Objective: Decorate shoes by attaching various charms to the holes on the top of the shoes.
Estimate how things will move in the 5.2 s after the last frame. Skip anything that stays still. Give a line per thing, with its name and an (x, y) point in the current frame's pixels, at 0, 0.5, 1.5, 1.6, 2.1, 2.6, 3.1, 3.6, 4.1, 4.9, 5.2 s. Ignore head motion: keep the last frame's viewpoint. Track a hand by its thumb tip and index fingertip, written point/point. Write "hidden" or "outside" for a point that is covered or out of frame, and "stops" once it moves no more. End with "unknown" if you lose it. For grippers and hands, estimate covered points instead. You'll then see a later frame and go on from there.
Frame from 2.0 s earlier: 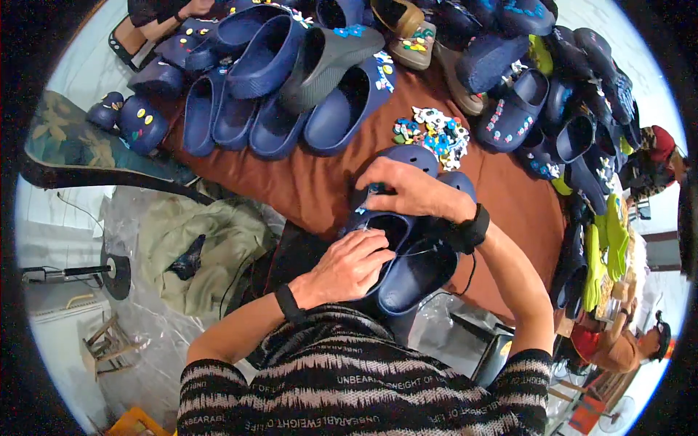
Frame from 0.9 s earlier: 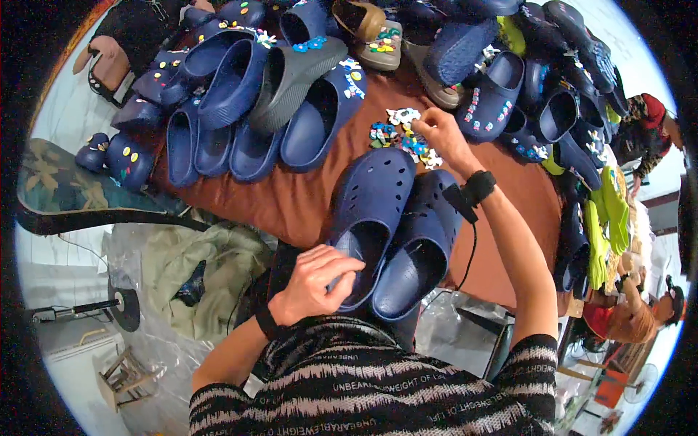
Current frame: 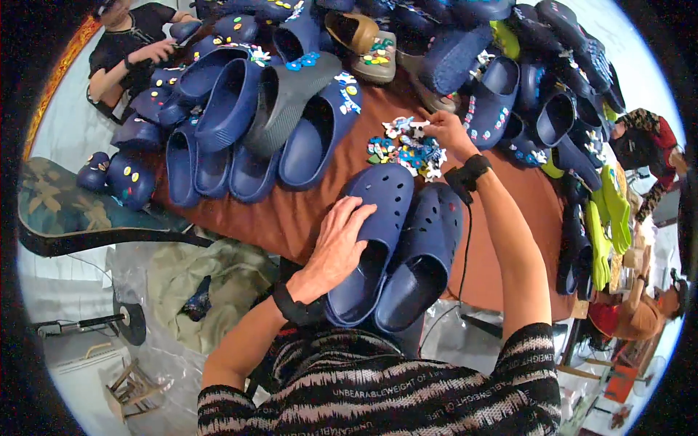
white cartoon character charm: (419, 126) (463, 177) (439, 198) (439, 197) (439, 199) stops
blue and white lettering charm: hidden hidden hidden hidden hidden hidden hidden (442, 141) (450, 225) (439, 220) (437, 215)
left hand: (360, 244)/(372, 207) (380, 247)/(384, 212) (401, 259)/(409, 236) (401, 259)/(410, 236) (401, 259)/(409, 237) (393, 261)/(402, 235) (381, 267)/(396, 238) stops
right hand: (422, 130)/(426, 124) (465, 179)/(468, 179) (445, 211)/(443, 201) (447, 212)/(445, 204) (446, 215)/(442, 203) (448, 172)/(451, 167) (442, 154)/(434, 143) (447, 153)/(446, 149) (460, 226)/(457, 227) (443, 223)/(458, 220) (443, 219)/(455, 235)

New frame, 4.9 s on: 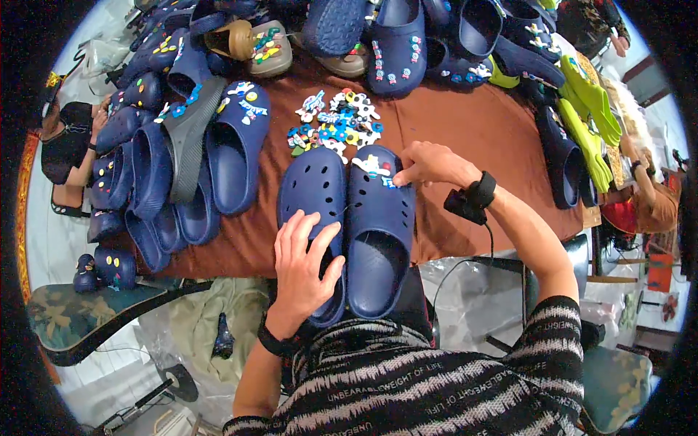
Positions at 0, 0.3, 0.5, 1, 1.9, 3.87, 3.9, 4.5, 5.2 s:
right hand: (394, 184)/(413, 174) (391, 180)/(415, 191) (387, 180)/(413, 189) (397, 181)/(420, 179) (389, 164)/(387, 158) (394, 185)/(387, 177) (394, 185)/(387, 178) (390, 133)/(390, 131) (378, 139)/(372, 129)

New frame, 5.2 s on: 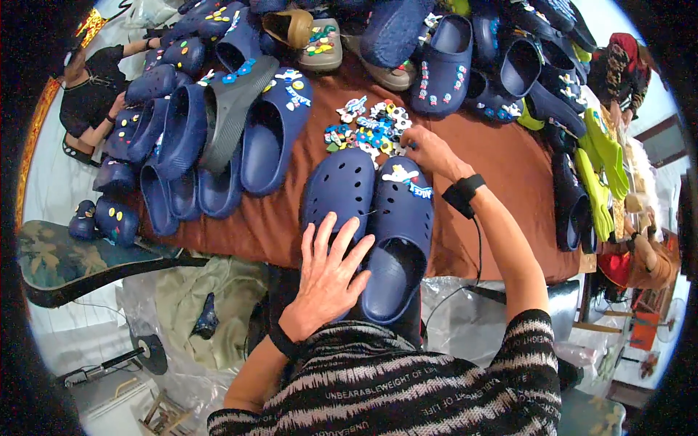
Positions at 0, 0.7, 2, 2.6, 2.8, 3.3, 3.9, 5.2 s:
blue flower charm: (411, 145) hidden (429, 208) (423, 216) (422, 214) (428, 216) stops
right hand: (406, 154)/(403, 143) (400, 117)/(397, 122) (428, 218)/(432, 208) (429, 229)/(425, 218) (429, 228)/(423, 219) (421, 150)/(418, 147) (405, 139)/(404, 127) (385, 139)/(384, 131)

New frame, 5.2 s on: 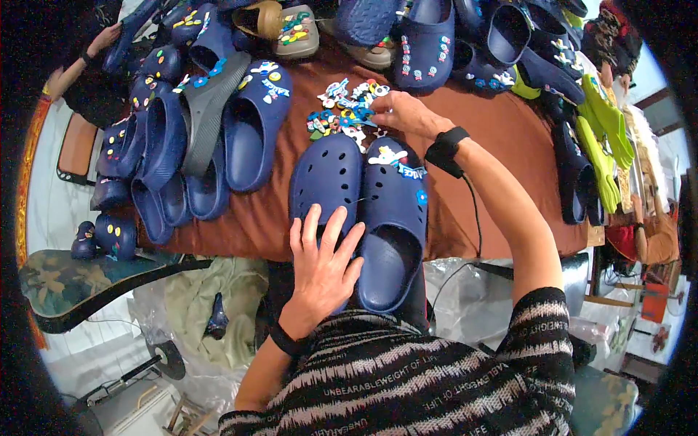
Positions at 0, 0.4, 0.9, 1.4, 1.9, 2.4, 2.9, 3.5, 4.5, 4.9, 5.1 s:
yellow charm: hidden (430, 179) (421, 211) (416, 210) (407, 212) (415, 211) (407, 212) (418, 210) stops
blue flower charm: (365, 113) (433, 166) (418, 194) (418, 194) (418, 194) (418, 194) (418, 194) hidden (418, 217) (411, 221) (406, 221)
right hand: (371, 120)/(369, 111) (433, 176)/(429, 175) (423, 210)/(419, 209) (417, 208)/(426, 207) (407, 217)/(422, 218) (418, 210)/(423, 207) (406, 208)/(421, 215) (398, 196)/(410, 184) (418, 227)/(422, 218) (416, 233)/(416, 220) (413, 237)/(410, 226)

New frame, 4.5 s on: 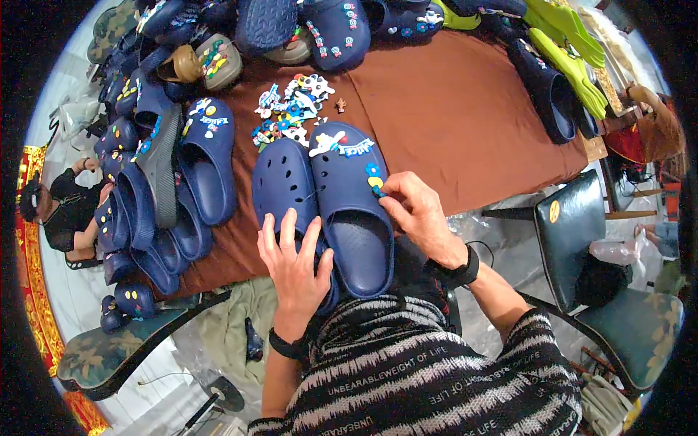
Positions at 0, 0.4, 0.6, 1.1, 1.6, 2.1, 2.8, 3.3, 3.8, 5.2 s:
right hand: (384, 201)/(385, 190) (384, 208)/(379, 195) (383, 213)/(376, 203) (392, 187)/(387, 185) (382, 204)/(382, 192) (381, 204)/(383, 201) (391, 199)/(385, 191) (388, 209)/(381, 195) (382, 204)/(380, 188) (385, 210)/(390, 198)

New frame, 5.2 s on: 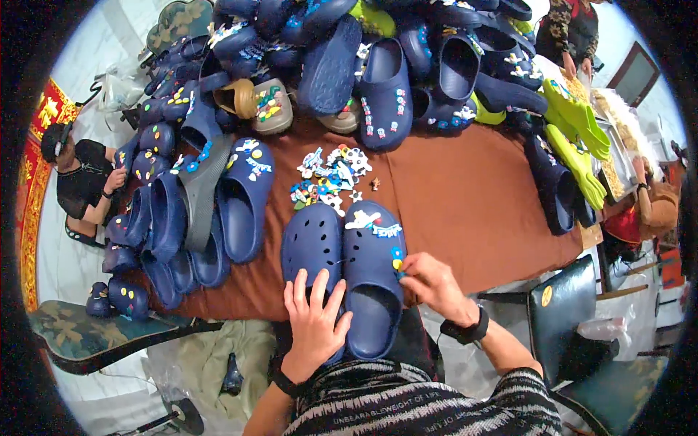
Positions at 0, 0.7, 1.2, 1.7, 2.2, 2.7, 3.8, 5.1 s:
navy clog (left shoe): (313, 279) (315, 276) (315, 275) (314, 279) (316, 280) (298, 279) stops
blue flower charm: (400, 275) (372, 225) (353, 193) hidden hidden hidden hidden hidden
small white and brown charm: (375, 183) (375, 183) (375, 183) (375, 183) (368, 187) (362, 191) (383, 173) (390, 274)
left hand: (348, 316)/(341, 285) (346, 315)/(345, 285) (346, 313)/(345, 284) (346, 313)/(342, 284) (339, 311)/(340, 284) (317, 305)/(308, 273) (359, 321)/(361, 299) (374, 310)/(356, 264)
right hand: (401, 284)/(407, 274) (366, 189)/(362, 179) (406, 277)/(401, 264) (413, 265)/(406, 253) (365, 198)/(362, 190) (369, 195)/(368, 188) (388, 171)/(385, 177) (391, 274)/(408, 274)

